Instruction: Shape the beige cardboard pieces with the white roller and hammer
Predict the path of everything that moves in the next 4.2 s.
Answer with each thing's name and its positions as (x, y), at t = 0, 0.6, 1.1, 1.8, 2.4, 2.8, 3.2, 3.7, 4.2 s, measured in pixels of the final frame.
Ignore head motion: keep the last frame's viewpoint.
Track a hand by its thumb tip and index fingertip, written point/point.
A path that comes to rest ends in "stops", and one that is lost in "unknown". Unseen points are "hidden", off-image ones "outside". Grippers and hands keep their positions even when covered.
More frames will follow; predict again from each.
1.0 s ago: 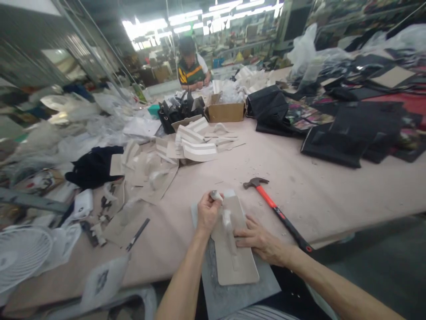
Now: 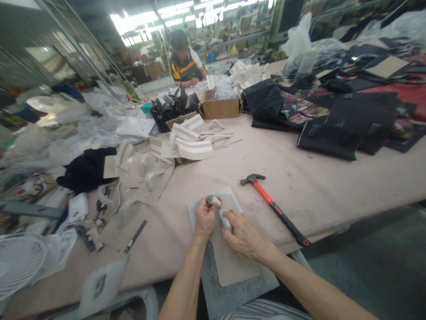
claw hammer with red and black handle: (273, 205) (271, 203) (269, 202) (256, 214) (275, 210) (275, 210) (275, 210) (270, 205) hidden
white roller tool with metal tip: (214, 201) (217, 203) (219, 203) (220, 204) (218, 203) (176, 188) (208, 197) (214, 201) (217, 202)
beige panel with wrapped handle: (232, 242) (233, 244) (233, 244) (233, 244) (233, 244) (217, 229) (233, 244) stops
left hand: (219, 202)/(217, 199) (219, 205)/(221, 200) (221, 206)/(224, 203) (221, 207)/(225, 204) (222, 207)/(223, 203) (185, 188)/(179, 184) (214, 199)/(212, 195) (219, 203)/(218, 199) (221, 206)/(221, 201)
right hand: (226, 229)/(222, 221) (261, 209)/(262, 202) (261, 200)/(266, 208) (254, 211)/(261, 217) (238, 228)/(221, 224) (235, 226)/(235, 229) (223, 229)/(227, 225) (259, 208)/(263, 203) unknown

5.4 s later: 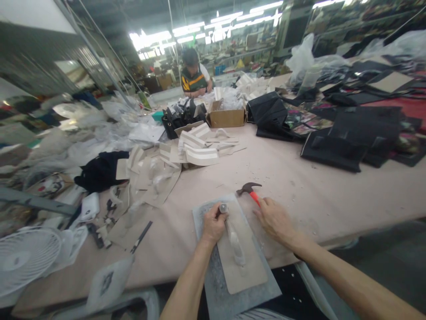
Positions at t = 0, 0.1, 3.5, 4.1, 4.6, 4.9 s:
white roller tool with metal tip: (223, 209) (223, 208) (158, 134) (169, 150) (176, 156) (176, 166)
beige panel with wrapped handle: hidden hidden hidden (164, 147) (174, 149) (173, 157)
left hand: (226, 213)/(227, 208) (227, 213)/(227, 208) (159, 136)/(159, 136) (168, 153)/(169, 154) (172, 161)/(176, 159) (184, 168)/(180, 167)
right hand: (254, 210)/(255, 207) (247, 215)/(247, 208) unknown

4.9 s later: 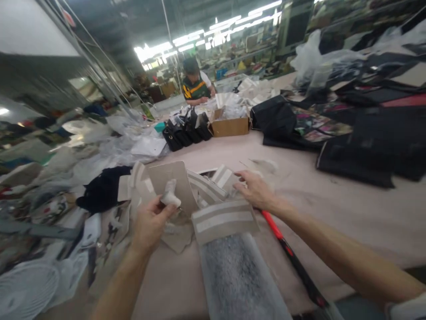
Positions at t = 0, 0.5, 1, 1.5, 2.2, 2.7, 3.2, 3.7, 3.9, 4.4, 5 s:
claw hammer with red and black handle: (283, 244) (283, 244) (283, 244) (283, 244) (283, 244) (283, 244) (279, 247) (283, 254) (279, 248) (283, 229) (276, 244)
white roller tool with metal tip: (171, 200) (168, 277) outside (232, 265) (202, 260) (212, 237) (213, 237) (217, 235) (219, 238) stops
beige panel with wrapped handle: (166, 191) (163, 275) outside (248, 293) (242, 288) (236, 288) stops
beige panel with two white stripes: (224, 220) (236, 218) (211, 202) stops
left hand: (179, 204)/(176, 200) (175, 287)/(173, 267) outside/(199, 316) (239, 267)/(235, 261) (210, 266)/(202, 249) (218, 237)/(216, 233) (218, 238)/(218, 234) (221, 241)/(222, 236) stops
right hand: (236, 185)/(233, 175) (237, 263)/(229, 239) (217, 227)/(216, 229) (250, 298)/(246, 269) (240, 289)/(228, 260) (227, 282)/(222, 259) (273, 252)/(274, 239) (275, 250)/(276, 252) (269, 239)/(274, 250) (269, 242)/(275, 247) (270, 246)/(269, 237)

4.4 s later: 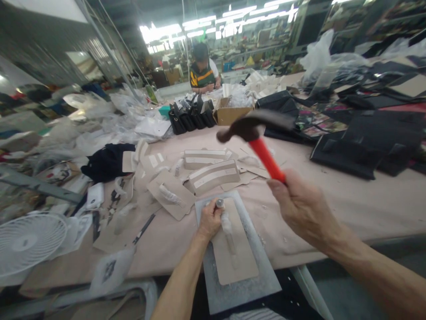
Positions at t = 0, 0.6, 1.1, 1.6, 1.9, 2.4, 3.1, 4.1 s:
claw hammer with red and black handle: (280, 182) (268, 213) (275, 213) (275, 213) (275, 213) (274, 213) (263, 202) (277, 216)
white roller tool with metal tip: (220, 204) (220, 206) (202, 196) (214, 200) (214, 203) (217, 204) (220, 206) (219, 207)
left hand: (223, 211)/(225, 205) (222, 210)/(224, 204) (207, 194)/(205, 194) (220, 202)/(218, 199) (219, 205)/(219, 203) (221, 207)/(221, 204) (221, 211)/(224, 207) (224, 210)/(223, 205)
right hand: (268, 188)/(272, 196) (263, 213)/(263, 207) (231, 229)/(226, 226) (226, 228)/(227, 226) (222, 230)/(225, 219) (273, 217)/(274, 217) (259, 205)/(265, 210) (240, 235)/(228, 226)

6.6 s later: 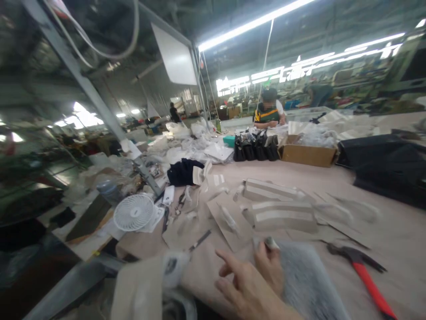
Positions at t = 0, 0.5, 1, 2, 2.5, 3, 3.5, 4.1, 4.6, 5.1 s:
claw hammer with red and black handle: (369, 289) (369, 289) (369, 289) (369, 289) outside (382, 300) (383, 308) outside stops
white roller tool with metal tip: hidden hidden (261, 242) (284, 250) (287, 251) (290, 257) (291, 259) (289, 256) (263, 219) (288, 253)
beige panel with wrapped handle: (230, 220) (227, 221) (304, 278) outside outside outside outside outside outside outside

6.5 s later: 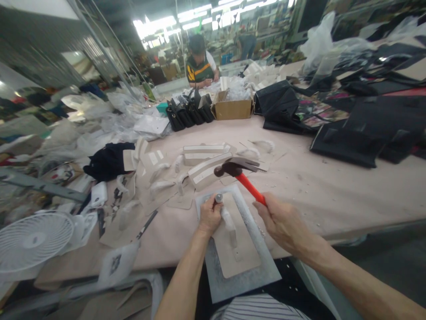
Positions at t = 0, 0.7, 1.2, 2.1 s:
claw hammer with red and black handle: (264, 203) (260, 204) (276, 208) (276, 208)
white roller tool with metal tip: (219, 199) (219, 199) (218, 198) (207, 199)
left hand: (220, 203)/(223, 197) (220, 204)/(223, 199) (221, 203)/(222, 195) (212, 201)/(209, 198)
right hand: (256, 204)/(259, 211) (257, 209)/(260, 213) (248, 220)/(234, 209) (230, 219)/(233, 213)

